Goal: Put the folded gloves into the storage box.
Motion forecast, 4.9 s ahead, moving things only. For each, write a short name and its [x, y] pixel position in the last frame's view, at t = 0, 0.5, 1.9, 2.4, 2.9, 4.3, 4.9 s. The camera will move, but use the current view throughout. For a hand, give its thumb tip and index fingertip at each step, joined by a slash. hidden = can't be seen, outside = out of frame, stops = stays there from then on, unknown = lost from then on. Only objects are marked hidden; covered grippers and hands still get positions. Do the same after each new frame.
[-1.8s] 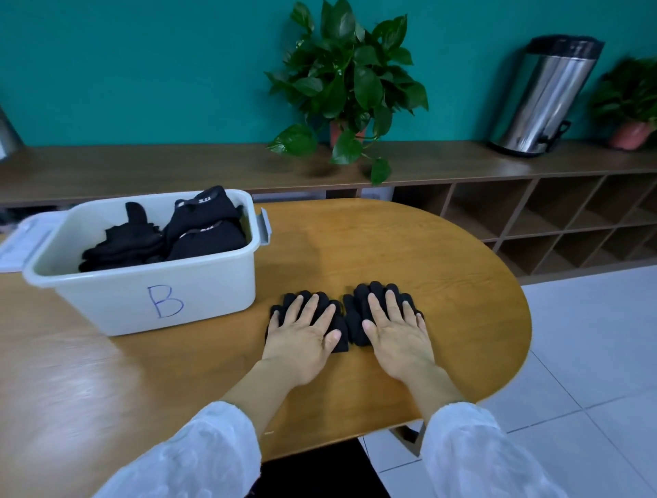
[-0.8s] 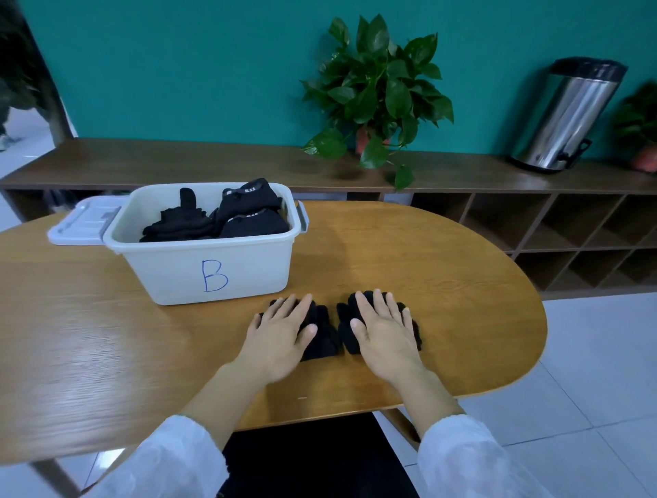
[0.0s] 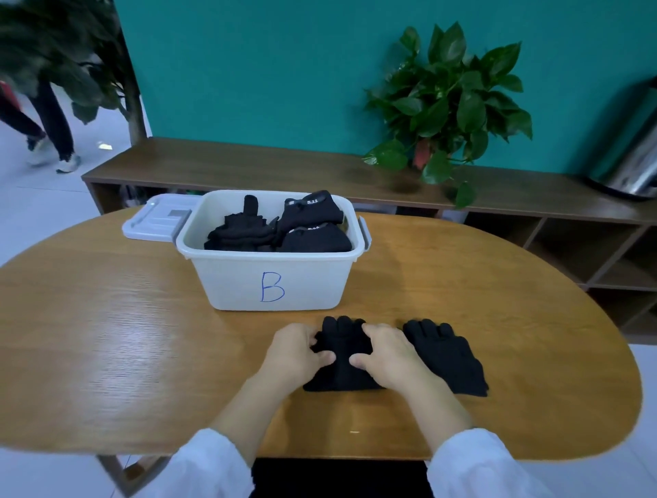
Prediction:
folded black glove: [342, 356] [347, 355] [234, 208] [234, 227] [238, 231] stops
left hand: [330, 355]/[322, 342] [334, 351]/[333, 348] [226, 199]/[216, 209] [221, 228]/[224, 224] [220, 237]/[227, 216] [233, 249]/[242, 221] [371, 242]/[381, 227]
right hand: [354, 354]/[365, 330] [352, 360]/[360, 327] [245, 214]/[258, 201] [250, 244]/[260, 231] [254, 243]/[258, 218] [264, 251]/[254, 229] [398, 250]/[394, 224]

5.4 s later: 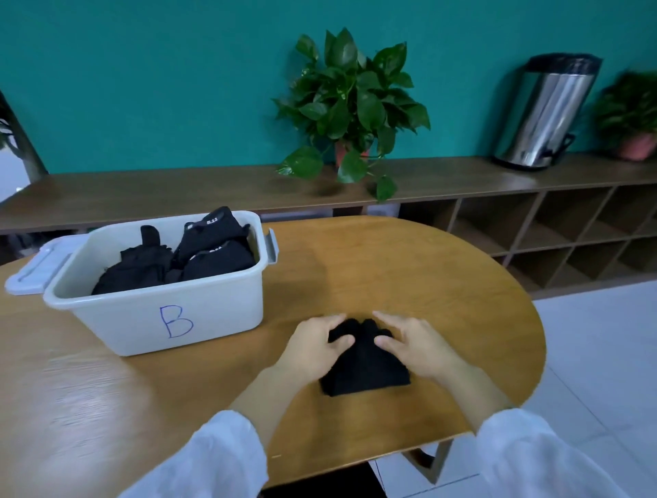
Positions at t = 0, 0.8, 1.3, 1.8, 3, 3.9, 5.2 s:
folded black glove: [362, 359] [323, 374] [324, 372] [327, 349] [109, 207] [107, 222] [106, 224]
left hand: [351, 336]/[344, 311] [316, 370]/[290, 370] [315, 371]/[297, 371] [311, 336]/[309, 337] [115, 207]/[111, 210] [114, 233]/[116, 214] [149, 246]/[158, 221]
right hand: [376, 337]/[372, 307] [330, 361]/[356, 342] [327, 367]/[337, 355] [338, 344]/[341, 330] [148, 214]/[149, 207] [164, 229]/[161, 212] [160, 246]/[153, 222]

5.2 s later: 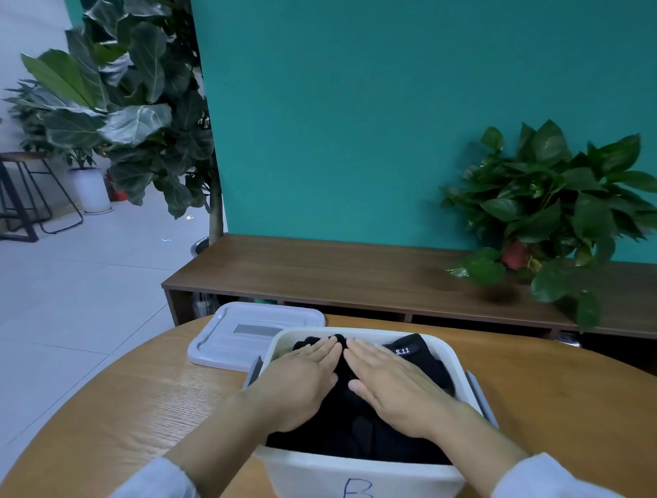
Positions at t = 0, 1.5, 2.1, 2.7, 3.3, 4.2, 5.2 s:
folded black glove: [331, 378] [462, 370] stops
white storage box marked B: [361, 444] [361, 444] [357, 431] [392, 426] [475, 417] [506, 413] [506, 413]
left hand: [335, 371]/[342, 336] [351, 396]/[356, 362] [351, 432]/[330, 355] outside/[358, 370] [549, 497]/[464, 367] [277, 416]/[241, 337] [241, 369]/[216, 322]
right hand: [348, 377]/[340, 339] [356, 411]/[382, 358] [372, 429]/[403, 367] [424, 491]/[465, 399] [558, 490]/[580, 406] [344, 410]/[387, 342] [275, 372]/[319, 325]

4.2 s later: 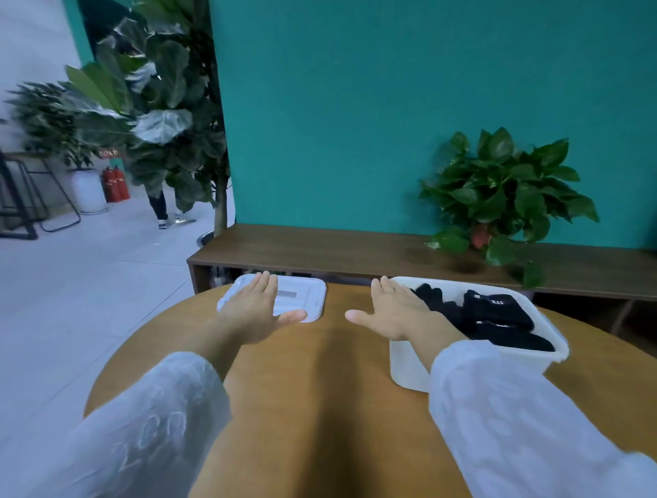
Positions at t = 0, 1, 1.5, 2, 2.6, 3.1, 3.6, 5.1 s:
pale plastic box lid: [280, 297] [274, 293] [274, 306] [277, 318] [265, 304] [303, 262] [441, 281] [472, 312]
left hand: [305, 312]/[274, 272] [262, 317]/[237, 287] [266, 334]/[236, 305] [265, 354]/[236, 319] [256, 335]/[224, 302] [296, 299]/[256, 265] [433, 316]/[384, 285] [479, 335]/[411, 304]
right hand: [348, 309]/[375, 274] [289, 318]/[321, 288] [287, 335]/[321, 297] [290, 349]/[326, 310] [283, 340]/[312, 308] [327, 303]/[356, 270] [473, 323]/[491, 295] [501, 331]/[521, 308]

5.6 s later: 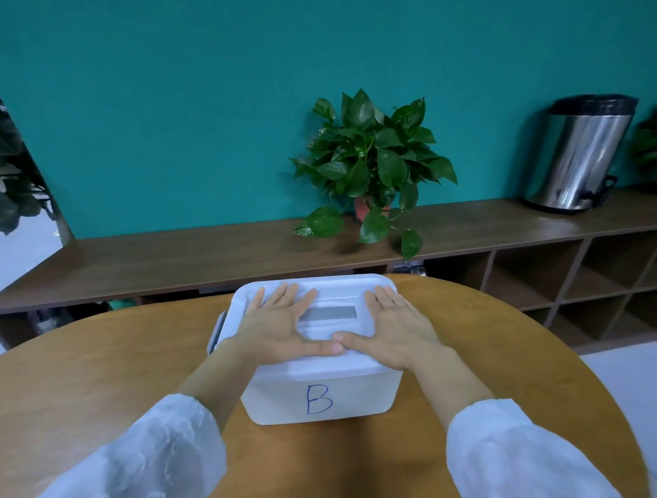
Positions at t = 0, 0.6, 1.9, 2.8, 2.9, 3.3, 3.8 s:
pale plastic box lid: [318, 320] [316, 319] [317, 322] [309, 323] [310, 325] [297, 319] [251, 282]
left hand: [341, 349]/[316, 288] [346, 349]/[316, 288] [266, 349]/[228, 290] [277, 383]/[260, 310] [283, 385]/[271, 310] [274, 375]/[264, 307] [228, 319]/[223, 278]
right hand: [336, 333]/[370, 287] [341, 330]/[396, 295] [285, 324]/[292, 296] [286, 350]/[308, 303] [309, 366]/[334, 305] [330, 364]/[354, 301] [278, 313]/[300, 268]

